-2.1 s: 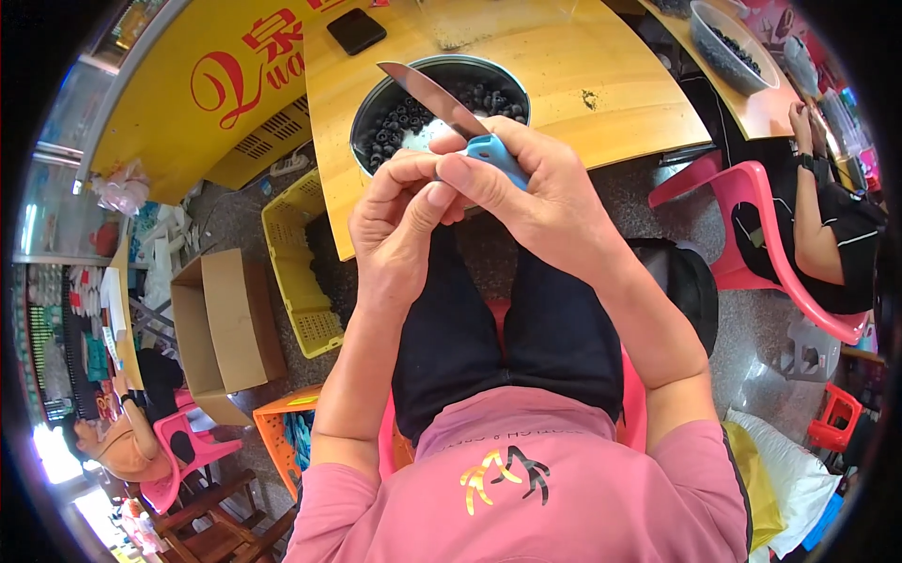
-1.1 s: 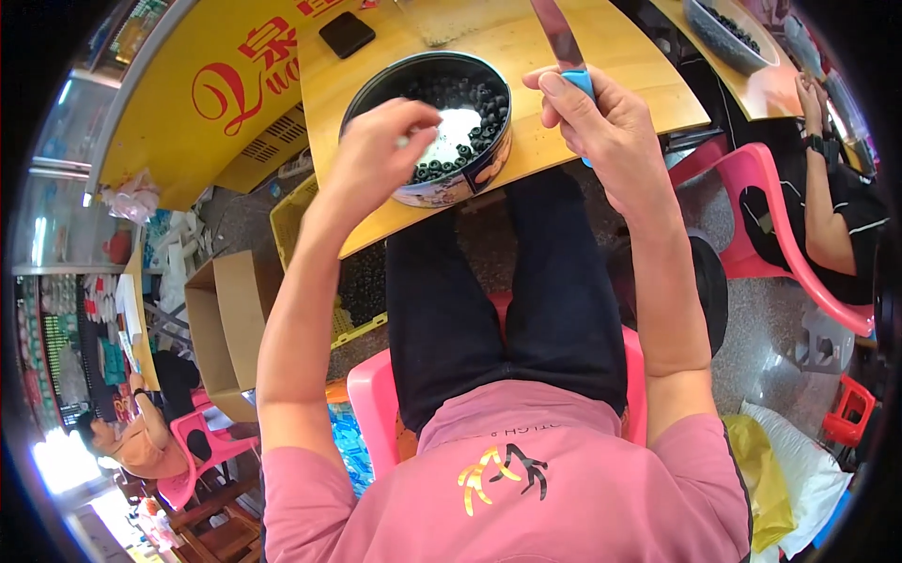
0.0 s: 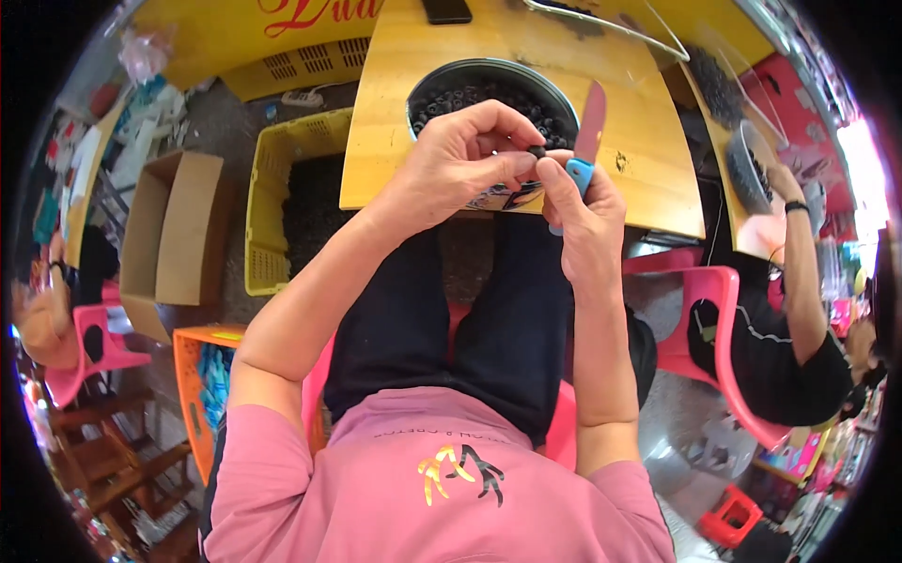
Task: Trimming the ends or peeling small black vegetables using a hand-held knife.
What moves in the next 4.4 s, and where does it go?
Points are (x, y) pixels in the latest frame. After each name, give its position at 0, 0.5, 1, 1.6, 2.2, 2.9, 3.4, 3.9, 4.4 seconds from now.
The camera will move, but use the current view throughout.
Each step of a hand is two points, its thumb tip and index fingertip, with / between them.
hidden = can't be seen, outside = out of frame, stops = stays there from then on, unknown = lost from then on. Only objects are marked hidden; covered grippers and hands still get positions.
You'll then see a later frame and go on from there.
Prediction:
blue-handled knife: (584, 155) (594, 144) (602, 132) (590, 110) (549, 131) (572, 130) (576, 109) (623, 141) (630, 164)
small black piece: (537, 152) (547, 156) (554, 137) (541, 123) (534, 122) (545, 133) (539, 126) hidden hidden
left hand: (532, 156)/(535, 137) (537, 164)/(542, 153) (537, 145)/(542, 128) (534, 130)/(541, 117) (531, 127)/(534, 122) (538, 136)/(543, 136) (530, 130)/(543, 115) (346, 140)/(344, 119) (511, 148)/(512, 149)
right hand: (546, 161)/(541, 156) (564, 152)/(554, 151) (571, 135)/(560, 138) (562, 117)/(552, 123) (546, 145)/(552, 131) (565, 131)/(565, 122) (558, 111)/(531, 111) (608, 144)/(586, 140) (613, 168)/(592, 162)

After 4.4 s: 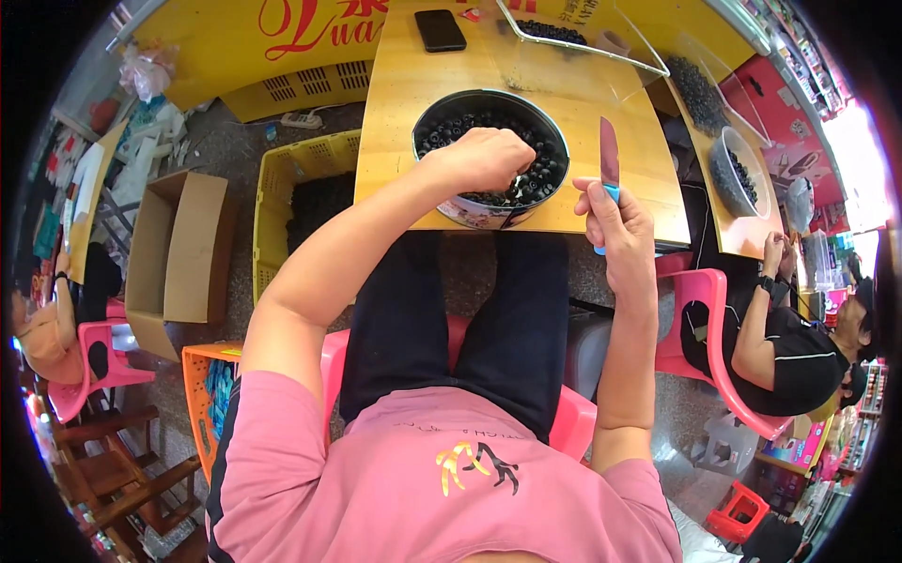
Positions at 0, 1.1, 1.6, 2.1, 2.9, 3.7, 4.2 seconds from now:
blue-handled knife: (610, 183) (519, 191) (505, 205) (541, 182) (596, 195) (571, 136) (569, 136)
round metal tin: (490, 158) (493, 153) (486, 161) (492, 153) (517, 142) stops
left hand: (504, 171)/(505, 172) (359, 262)/(363, 257) (377, 261)/(379, 256) (379, 262)/(380, 259) (511, 139)/(513, 129) (528, 152)/(534, 133) (514, 152)/(523, 131)
right hand: (595, 187)/(577, 182) (506, 193)/(518, 181) (493, 207)/(507, 199) (519, 187)/(532, 182) (575, 197)/(570, 192) (545, 135)/(535, 139) (544, 137)/(533, 140)

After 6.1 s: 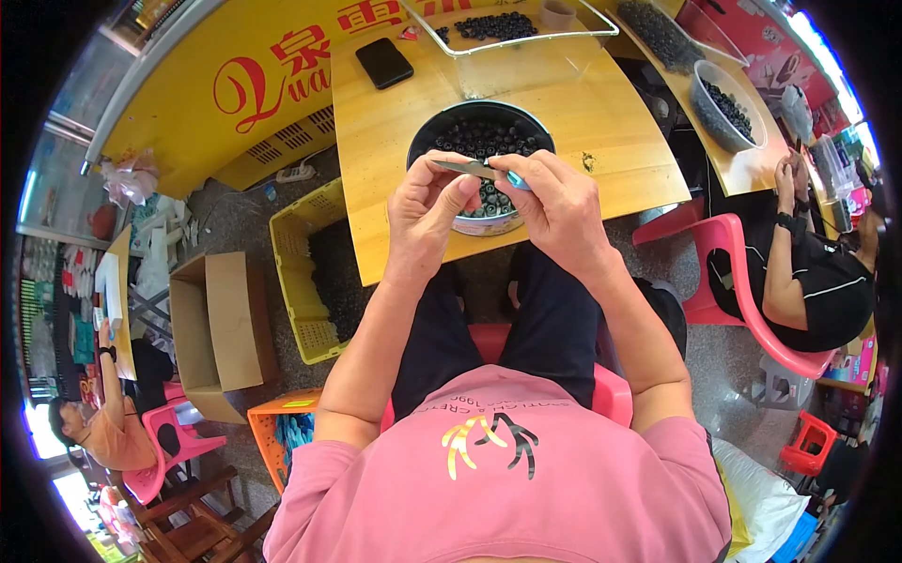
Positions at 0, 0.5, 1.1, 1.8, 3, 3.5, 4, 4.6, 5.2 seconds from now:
blue-handled knife: (496, 175) (497, 175) (515, 147) (557, 139) (519, 144) (516, 148) (494, 175) (513, 151) (557, 143)
small black piece: (475, 170) (476, 170) (470, 175) (331, 232) hidden hidden hidden hidden hidden
small black piece: hidden hidden hidden hidden (477, 170) (480, 178) (477, 171) (480, 176) (333, 220)
left hand: (470, 180)/(470, 164) (471, 178)/(472, 165) (467, 185)/(470, 173) (331, 237)/(323, 223) (480, 182)/(475, 159) (476, 188)/(475, 174) (470, 179)/(469, 170) (475, 187)/(482, 177) (336, 220)/(325, 206)
right hand: (508, 179)/(503, 159) (508, 179)/(503, 158) (503, 166)/(500, 154) (539, 153)/(525, 147) (497, 161)/(489, 162) (494, 171)/(486, 173) (498, 186)/(498, 170) (496, 169)/(484, 164) (538, 156)/(523, 155)

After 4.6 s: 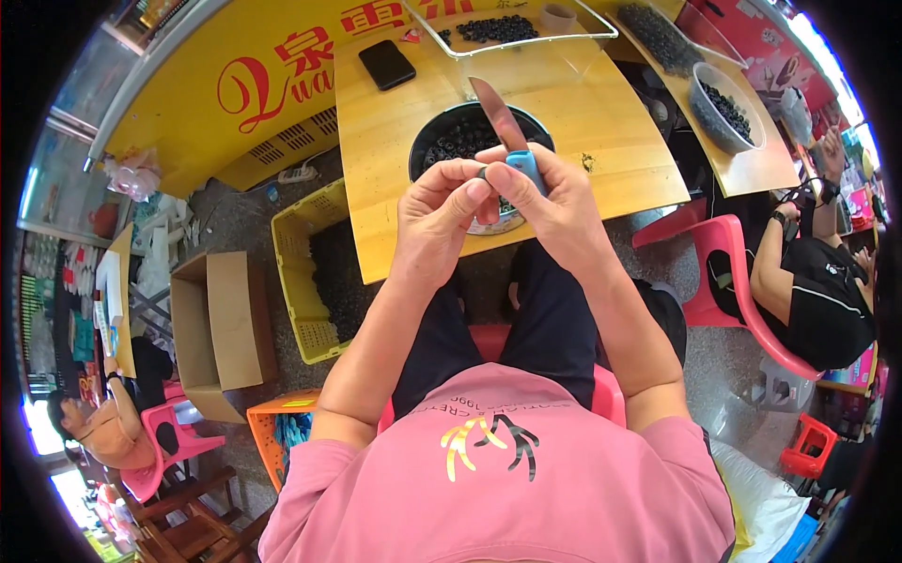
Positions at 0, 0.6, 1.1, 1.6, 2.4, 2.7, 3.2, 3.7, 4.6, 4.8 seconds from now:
blue-handled knife: (516, 149) (559, 142) (571, 157) (534, 154) (537, 157) (532, 158) (505, 176) (505, 170) (572, 148) (571, 154)
small black piece: (483, 173) (336, 217) hidden hidden hidden hidden hidden hidden hidden hidden
small black piece: hidden hidden hidden (494, 175) (500, 175) (495, 175) (488, 173) (489, 186) (330, 233) hidden
left hand: (478, 183)/(485, 174) (340, 217)/(329, 203) (480, 185)/(480, 173) (504, 192)/(500, 163) (497, 188)/(492, 168) (496, 186)/(489, 172) (480, 179)/(481, 168) (482, 192)/(482, 179) (336, 232)/(327, 221) (379, 204)/(373, 190)
right hand: (499, 166)/(487, 162) (540, 155)/(526, 155) (558, 168)/(543, 164) (513, 167)/(503, 170) (516, 164)/(502, 150) (510, 167)/(496, 162) (511, 183)/(509, 168) (518, 181)/(515, 163) (556, 155)/(541, 159) (556, 161)/(543, 164)

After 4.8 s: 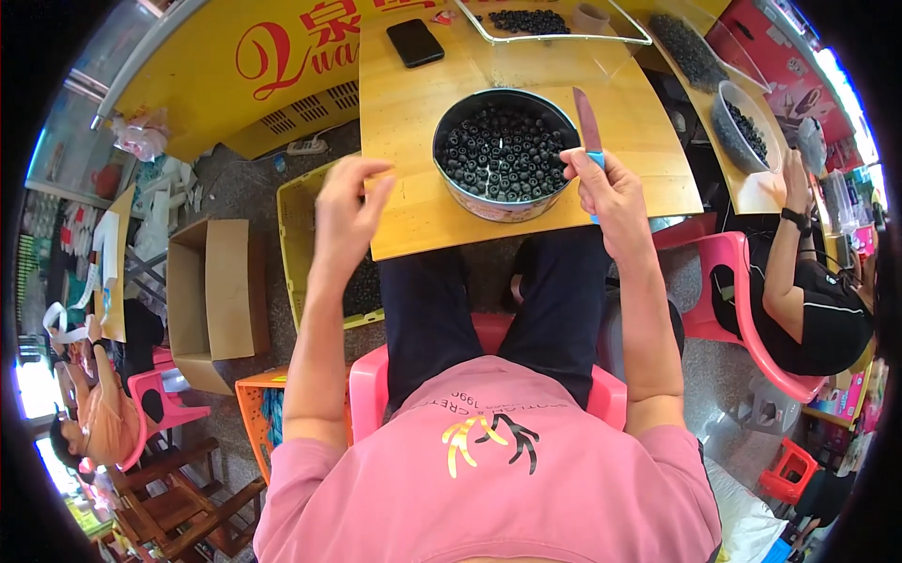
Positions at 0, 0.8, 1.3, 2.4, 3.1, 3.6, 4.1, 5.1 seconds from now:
blue-handled knife: (593, 151) (575, 158) (581, 150) (566, 147) (564, 149) (563, 148) (534, 167) (545, 151)
small black piece: hidden hidden (538, 149) (522, 158) (518, 163) (521, 163) (512, 156) (512, 171)
left hand: (394, 182)/(389, 167) (516, 178)/(516, 157) (531, 155)/(535, 145) (522, 174)/(516, 152) (518, 172)/(513, 155) (522, 175)/(516, 160) (510, 164)/(508, 160) (508, 185)/(511, 169)
right hand: (578, 156)/(564, 157) (564, 162)/(550, 164) (565, 152)/(552, 155) (550, 154)/(537, 148) (541, 158)/(535, 158) (543, 157)/(534, 154) (534, 175)/(536, 157) (537, 156)/(511, 157)

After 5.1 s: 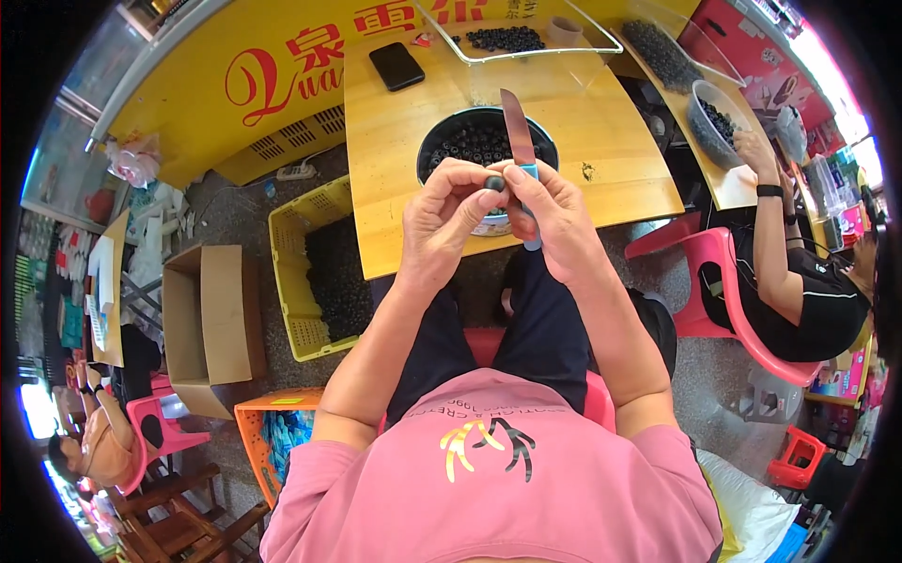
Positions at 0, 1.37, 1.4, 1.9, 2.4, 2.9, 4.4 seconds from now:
blue-handled knife: (526, 163) (562, 169) (565, 168) (546, 156) (549, 148) (543, 149) (548, 167)
small black piece: hidden hidden hidden (512, 156) (509, 161) (505, 171) (500, 187)
left hand: (492, 197)/(493, 182) (497, 182)/(502, 171) (498, 182)/(503, 172) (502, 153)/(502, 141) (505, 173)/(508, 154) (506, 185)/(506, 170) (494, 193)/(494, 181)
right hand: (518, 169)/(493, 172) (550, 176)/(536, 173) (552, 176)/(539, 173) (530, 159)/(516, 164) (525, 161)/(519, 158) (517, 165)/(514, 166) (535, 179)/(534, 166)

